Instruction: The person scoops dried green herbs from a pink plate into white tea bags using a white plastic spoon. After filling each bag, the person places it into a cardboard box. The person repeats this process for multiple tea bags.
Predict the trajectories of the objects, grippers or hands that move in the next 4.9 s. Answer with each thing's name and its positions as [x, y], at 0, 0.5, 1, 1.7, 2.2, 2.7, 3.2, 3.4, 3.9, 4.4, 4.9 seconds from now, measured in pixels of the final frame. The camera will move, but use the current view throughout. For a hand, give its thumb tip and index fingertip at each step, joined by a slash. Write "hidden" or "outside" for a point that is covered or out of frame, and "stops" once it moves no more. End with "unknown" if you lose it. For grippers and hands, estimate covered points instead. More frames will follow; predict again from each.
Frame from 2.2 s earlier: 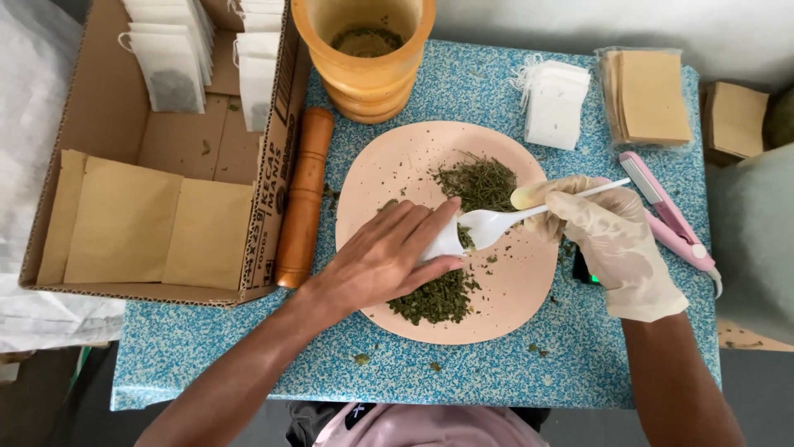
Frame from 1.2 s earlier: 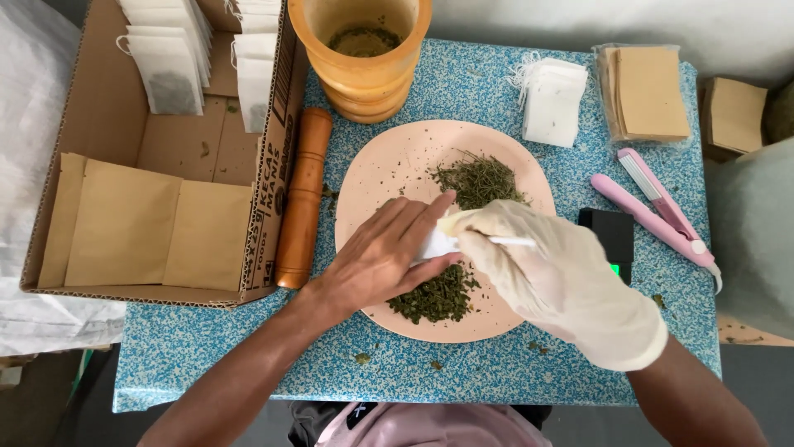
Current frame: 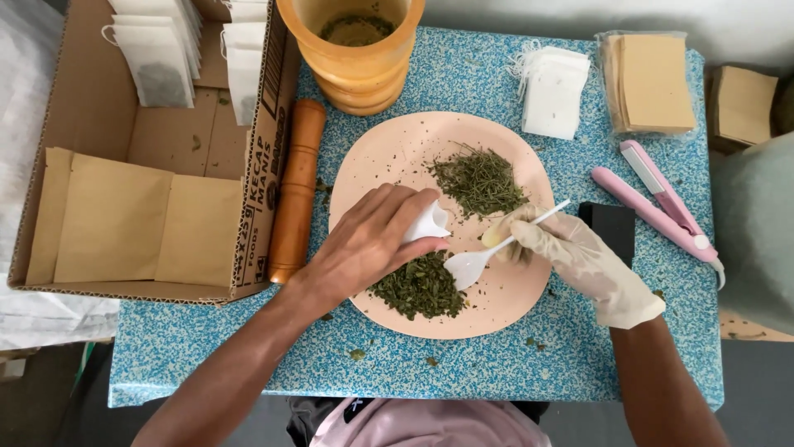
white plastic spoon: [496, 247] [512, 243] [536, 200] [514, 199] [481, 203] [477, 218] [481, 206] [467, 228] [490, 218] [475, 224] [479, 223]
white tea bag: [427, 223] [426, 224] [430, 232] [432, 235] [431, 241] [428, 229] [414, 212] stops
left hand: [444, 246]/[445, 192] [437, 240]/[441, 200] [448, 251]/[440, 207] [450, 259]/[439, 196] [453, 257]/[438, 208] [449, 247]/[434, 187] [431, 227]/[423, 172] stops
right hand: [510, 224]/[491, 240] [539, 216]/[513, 231] [574, 176]/[544, 189] [537, 189]/[503, 191] [455, 210]/[445, 215] [524, 221]/[501, 210] [505, 197]/[483, 205] [492, 214]/[469, 221] [510, 203]/[489, 207] [492, 206]/[473, 215] [497, 204]/[474, 215]

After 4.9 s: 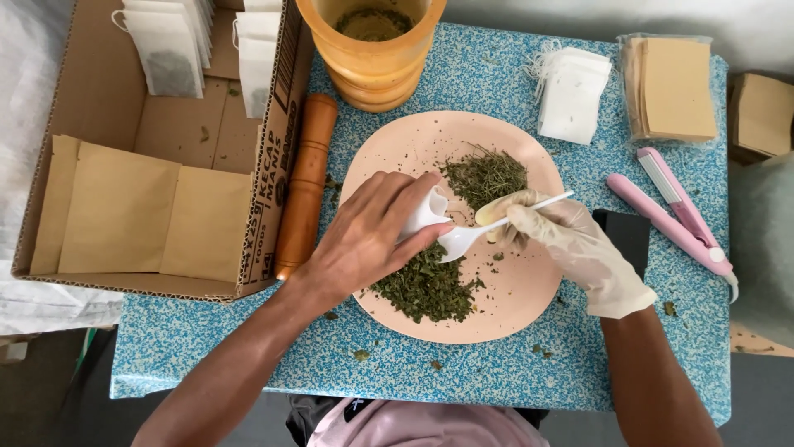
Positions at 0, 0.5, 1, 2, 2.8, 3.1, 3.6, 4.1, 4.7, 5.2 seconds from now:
white plastic spoon: [491, 226] [528, 215] [528, 194] [544, 204] [520, 212] [501, 230] [493, 234] [507, 229] [544, 194] [526, 185]
left hand: [443, 229]/[440, 177] [440, 220]/[422, 164] [452, 243]/[441, 179] [446, 228]/[432, 175] [438, 222]/[434, 173] [438, 223]/[436, 175] [438, 223]/[437, 174] [436, 223]/[437, 175] [455, 242]/[438, 180] [454, 240]/[436, 180]
right hand: [512, 208]/[486, 218] [567, 197]/[535, 201] [564, 179]/[528, 186] [577, 206]/[533, 188] [545, 196]/[515, 208] [519, 206]/[494, 221] [511, 211]/[484, 223] [531, 198]/[503, 214] [590, 164]/[574, 178] [570, 167]/[547, 184]

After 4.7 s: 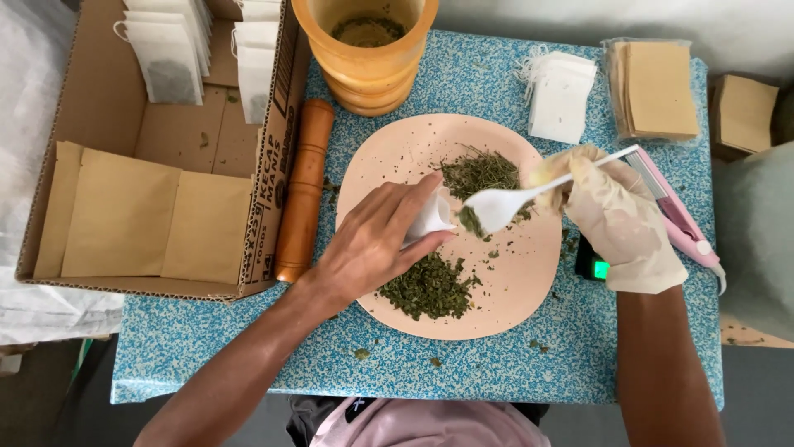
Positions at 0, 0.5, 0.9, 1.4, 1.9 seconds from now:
white plastic spoon: [536, 191] [519, 182] [514, 186] [499, 212] [489, 212]
right hand: [579, 161]/[564, 175] [560, 163]/[539, 180] [540, 174]/[508, 170] [468, 215]/[451, 223] [527, 237]/[512, 214]

